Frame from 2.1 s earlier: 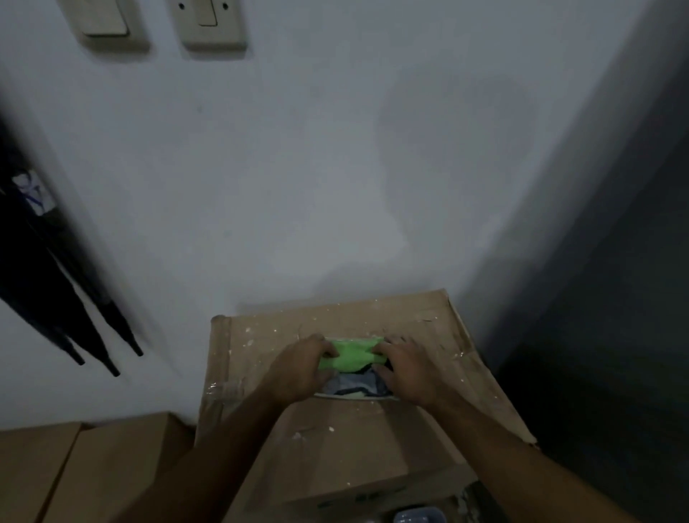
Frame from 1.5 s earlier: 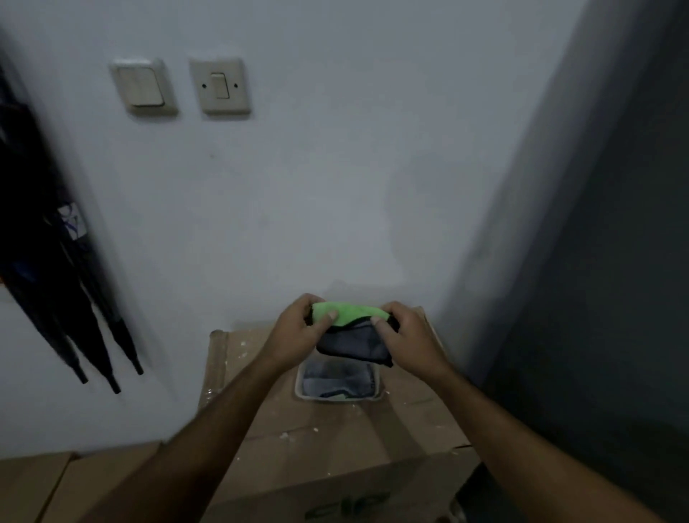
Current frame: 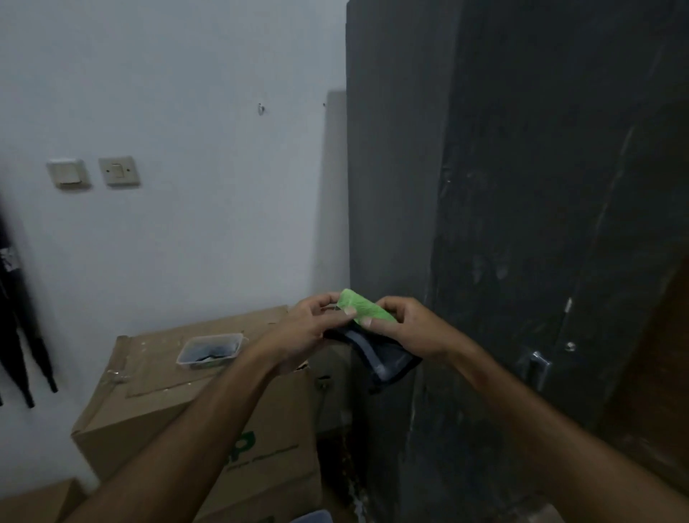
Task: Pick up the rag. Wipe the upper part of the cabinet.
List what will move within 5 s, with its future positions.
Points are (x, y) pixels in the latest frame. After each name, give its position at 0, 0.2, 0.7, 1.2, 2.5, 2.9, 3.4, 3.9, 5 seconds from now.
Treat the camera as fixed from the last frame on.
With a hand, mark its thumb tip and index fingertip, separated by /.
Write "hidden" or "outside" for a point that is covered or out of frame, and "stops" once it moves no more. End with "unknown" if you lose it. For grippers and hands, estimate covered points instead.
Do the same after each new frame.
green and dark gray rag: (371, 332) (406, 316) (539, 189) (599, 2) outside outside outside outside outside
left hand: (354, 316)/(361, 304) (384, 308)/(393, 282) (520, 181)/(511, 161) (540, 17)/(541, 8) (502, 75)/(493, 61) (500, 76)/(491, 63) (499, 75)/(490, 64) (507, 76)/(500, 49) (537, 88)/(530, 54)
right hand: (358, 319)/(363, 322) (392, 310)/(400, 299) (527, 184)/(518, 161) outside outside outside outside outside outside

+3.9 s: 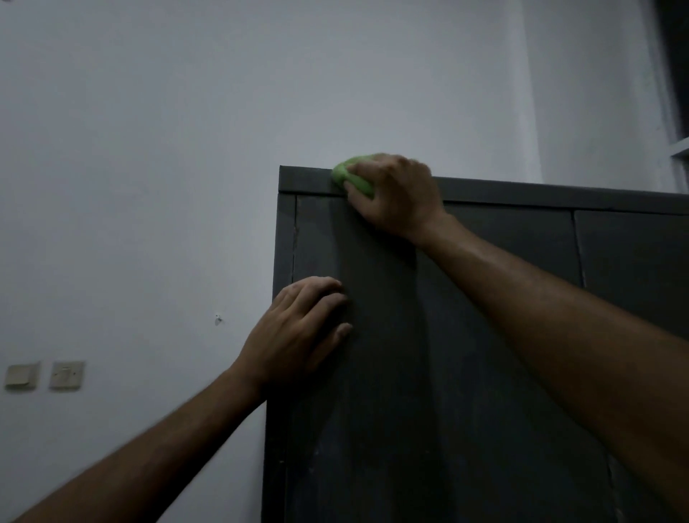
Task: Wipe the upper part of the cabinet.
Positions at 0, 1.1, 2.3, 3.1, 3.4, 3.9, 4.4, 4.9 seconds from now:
green and dark gray rag: (358, 176) (425, 178) (444, 192) (476, 212) (483, 204) (505, 200) (514, 194) (541, 217)
left hand: (344, 327)/(340, 297) (398, 338)/(388, 299) (399, 337)/(389, 297) (402, 339)/(388, 300) (408, 340)/(391, 300) (408, 338)/(390, 300) (408, 339)/(393, 291) (421, 335)/(395, 293)
right hand: (344, 187)/(344, 177) (416, 179)/(421, 175) (458, 209)/(435, 187) (458, 222)/(452, 208) (466, 212)/(464, 203) (493, 204)/(498, 188) (503, 201)/(510, 184) (541, 232)/(534, 205)

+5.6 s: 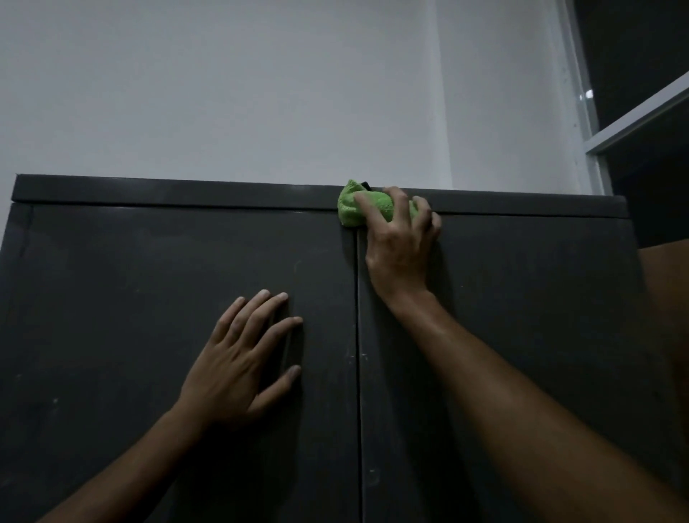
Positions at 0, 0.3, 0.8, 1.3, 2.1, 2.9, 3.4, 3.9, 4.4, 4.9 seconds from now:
green and dark gray rag: (372, 206) (354, 230) (384, 210) (385, 222) (424, 213) (463, 196) (441, 222) (500, 207) (514, 196) (523, 224)
left hand: (298, 370)/(296, 321) (298, 367)/(295, 318) (298, 369)/(296, 317) (300, 367)/(297, 315) (298, 369)/(297, 317) (299, 371)/(295, 320) (300, 371)/(295, 318) (319, 362)/(303, 316) (446, 364)/(432, 312) (448, 365)/(435, 311)
right hand: (385, 223)/(364, 193) (374, 241)/(348, 221) (401, 216)/(381, 201) (394, 235)/(374, 216) (412, 230)/(411, 214) (452, 206)/(454, 191) (431, 239)/(429, 224) (494, 219)/(490, 203) (506, 209)/(501, 196) (522, 240)/(513, 225)

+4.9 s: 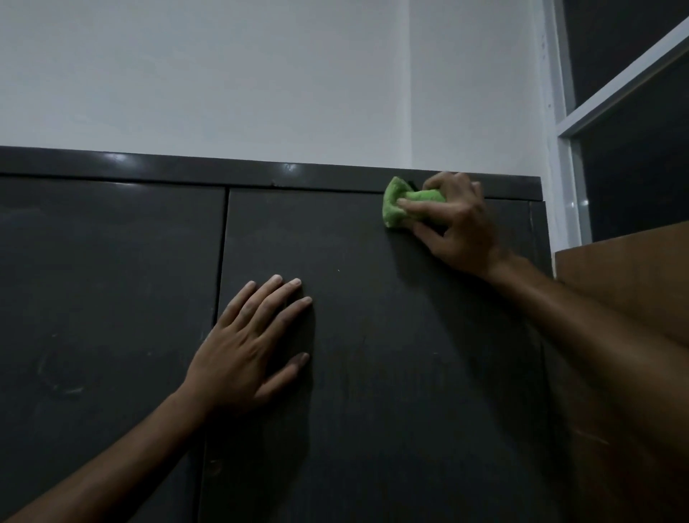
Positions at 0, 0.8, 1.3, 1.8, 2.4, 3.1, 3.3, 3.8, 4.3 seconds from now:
green and dark gray rag: (410, 203) (506, 195) (518, 186) (509, 270) (505, 226) (486, 232) (433, 300) (438, 248) (431, 236)
right hand: (407, 221)/(402, 204) (495, 207)/(495, 189) (503, 196)/(507, 178) (502, 290)/(498, 266) (494, 240)/(495, 219) (481, 245)/(480, 226) (435, 317)/(426, 294) (437, 262)/(445, 249) (421, 249)/(429, 242)

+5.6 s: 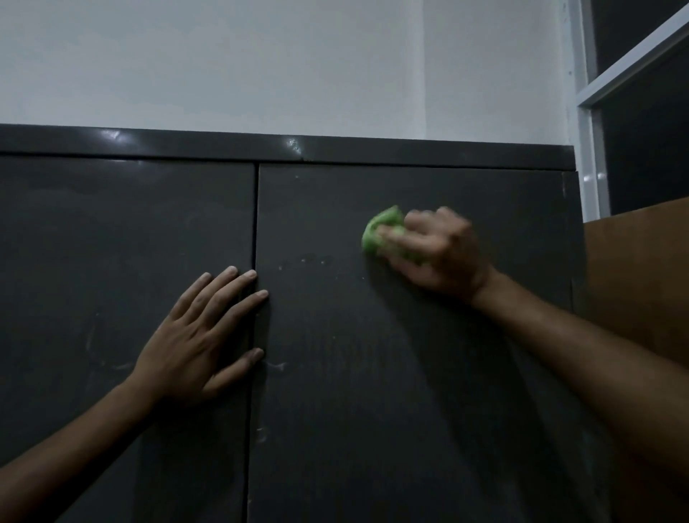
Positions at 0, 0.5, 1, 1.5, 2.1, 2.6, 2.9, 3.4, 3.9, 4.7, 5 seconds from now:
green and dark gray rag: (385, 233) (375, 212) (299, 290) (319, 201) (263, 276) (277, 210) (247, 224) (224, 227) (186, 300) (163, 238) (121, 289)
left hand: (260, 349)/(261, 288) (257, 350)/(259, 289) (218, 364)/(223, 300) (216, 363)/(221, 300) (214, 365)/(216, 299) (212, 361)/(202, 298) (158, 373)/(153, 305) (131, 381)/(135, 306) (92, 379)/(103, 309) (86, 377)/(96, 307) (60, 379)/(79, 316)
right hand: (386, 248)/(384, 228) (364, 226)/(369, 207) (299, 306)/(295, 285) (309, 214)/(314, 196) (260, 296)/(260, 273) (271, 223)/(275, 204) (241, 236)/(250, 221) (216, 236)/(238, 230) (185, 317)/(198, 296) (154, 253)/(173, 240) (114, 302)/(137, 285)

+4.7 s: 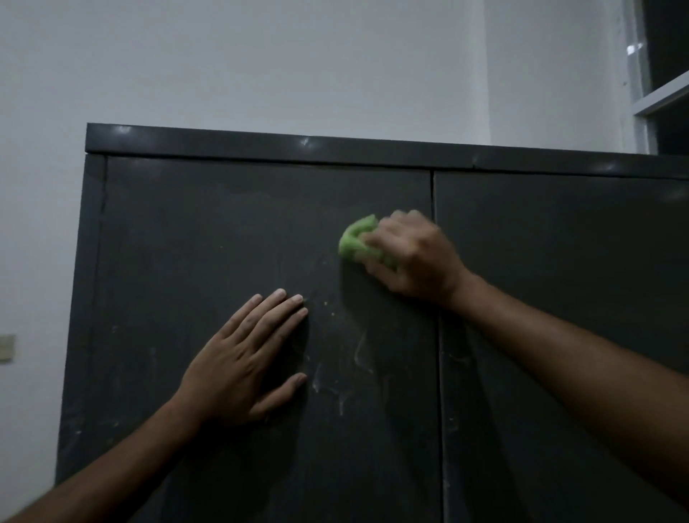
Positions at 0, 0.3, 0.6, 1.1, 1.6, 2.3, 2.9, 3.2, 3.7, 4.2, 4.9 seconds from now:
green and dark gray rag: (364, 240) (331, 288) (320, 282) (357, 228) (348, 204) (343, 181) (272, 275) (248, 268) (220, 263) (224, 174) (123, 173)
left hand: (304, 372)/(299, 305) (289, 373)/(288, 314) (243, 379)/(241, 316) (241, 380)/(241, 316) (240, 380)/(240, 316) (239, 378)/(239, 315) (234, 374)/(232, 317) (231, 373)/(228, 319) (162, 388)/(165, 321) (153, 394)/(160, 346) (140, 412)/(158, 358)
right hand: (359, 255)/(368, 243) (332, 301)/(340, 285) (320, 293)/(328, 278) (372, 219)/(367, 210) (345, 221)/(358, 191) (338, 188)/(354, 179) (281, 289)/(282, 265) (252, 285)/(258, 261) (226, 281)/(231, 258) (218, 183)/(236, 174) (120, 184)/(139, 168)

